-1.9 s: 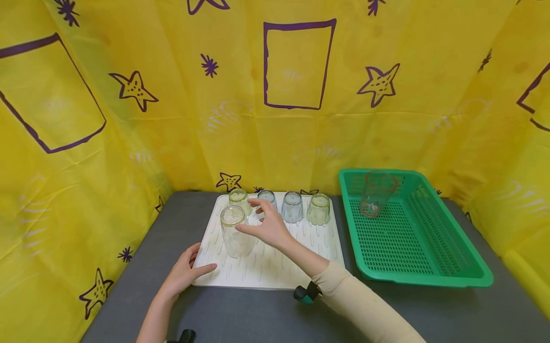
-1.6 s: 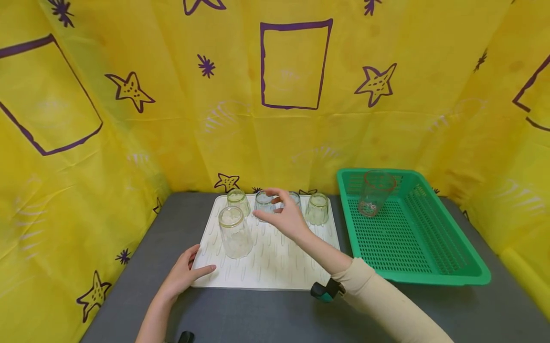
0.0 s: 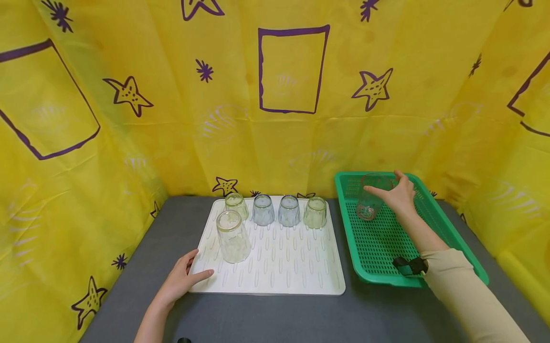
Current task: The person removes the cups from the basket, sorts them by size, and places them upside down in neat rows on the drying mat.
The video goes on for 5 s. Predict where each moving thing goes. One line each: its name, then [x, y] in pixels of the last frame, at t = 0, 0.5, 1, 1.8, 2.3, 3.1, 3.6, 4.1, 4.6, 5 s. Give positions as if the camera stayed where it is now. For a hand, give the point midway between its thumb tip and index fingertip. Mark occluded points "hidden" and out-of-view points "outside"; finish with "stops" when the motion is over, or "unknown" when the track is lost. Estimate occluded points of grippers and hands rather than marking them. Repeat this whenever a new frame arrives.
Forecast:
tall pink translucent cup: [372, 197] [372, 198] [372, 198] [375, 189] [375, 188] [336, 215] [314, 235] [304, 248] [301, 252] [296, 246]
left hand: [200, 263] [200, 263] [200, 263] [192, 241] [226, 242] [267, 246] [283, 242] [295, 246] [296, 250] [289, 243]
right hand: [382, 177] [377, 183] [377, 183] [384, 173] [384, 170] [339, 200] [314, 221] [300, 237] [297, 241] [303, 244]

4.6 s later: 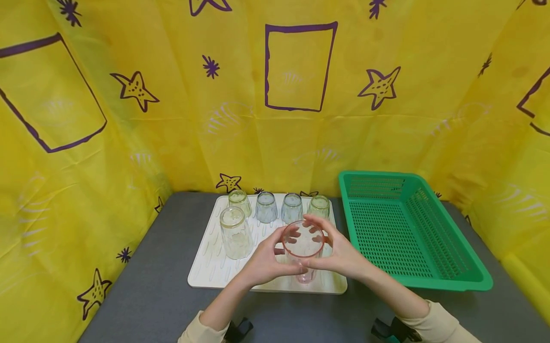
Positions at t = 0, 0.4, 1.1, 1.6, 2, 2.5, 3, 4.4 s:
tall pink translucent cup: [304, 250] [299, 244] [300, 240] [308, 246] [308, 258] [304, 256] [297, 249] [289, 235]
left hand: [299, 248] [292, 241] [288, 238] [279, 240] [284, 250] [279, 251] [272, 244] [201, 239]
right hand: [300, 239] [306, 242] [306, 250] [311, 254] [310, 263] [311, 255] [313, 247] [293, 223]

